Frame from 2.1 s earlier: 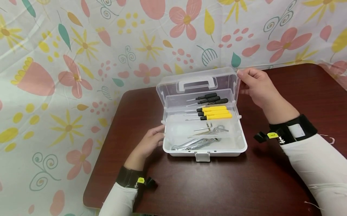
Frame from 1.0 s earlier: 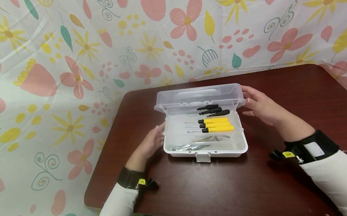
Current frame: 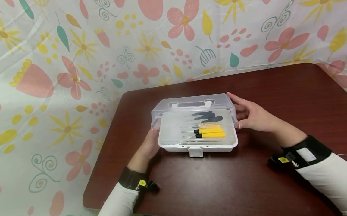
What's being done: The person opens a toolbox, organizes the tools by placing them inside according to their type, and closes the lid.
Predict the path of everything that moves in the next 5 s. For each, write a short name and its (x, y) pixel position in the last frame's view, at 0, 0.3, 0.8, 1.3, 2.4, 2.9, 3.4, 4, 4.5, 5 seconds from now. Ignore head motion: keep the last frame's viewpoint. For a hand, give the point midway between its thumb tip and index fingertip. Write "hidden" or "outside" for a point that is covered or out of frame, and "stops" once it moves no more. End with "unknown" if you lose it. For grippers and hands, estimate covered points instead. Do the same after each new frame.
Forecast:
white plastic toolbox with clear lid: (196, 123) (196, 122) (197, 120) (199, 118) stops
left hand: (167, 121) (167, 120) (168, 124) (172, 126) (174, 127) stops

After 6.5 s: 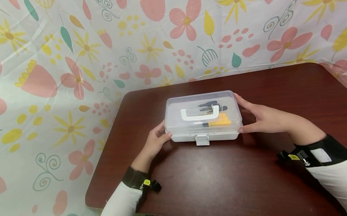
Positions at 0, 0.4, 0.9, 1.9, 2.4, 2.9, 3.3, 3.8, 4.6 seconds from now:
right hand: (241, 112) (241, 112) (242, 114) (244, 119) (236, 130) (218, 139) (214, 142) stops

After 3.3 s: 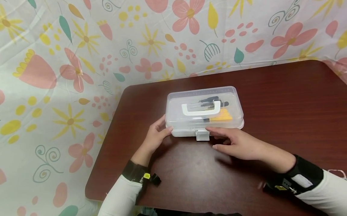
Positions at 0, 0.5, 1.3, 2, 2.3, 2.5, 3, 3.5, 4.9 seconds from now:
right hand: (214, 138) (214, 138) (214, 137) (215, 135) (217, 133) (216, 129) (210, 118) (208, 119) (233, 109)

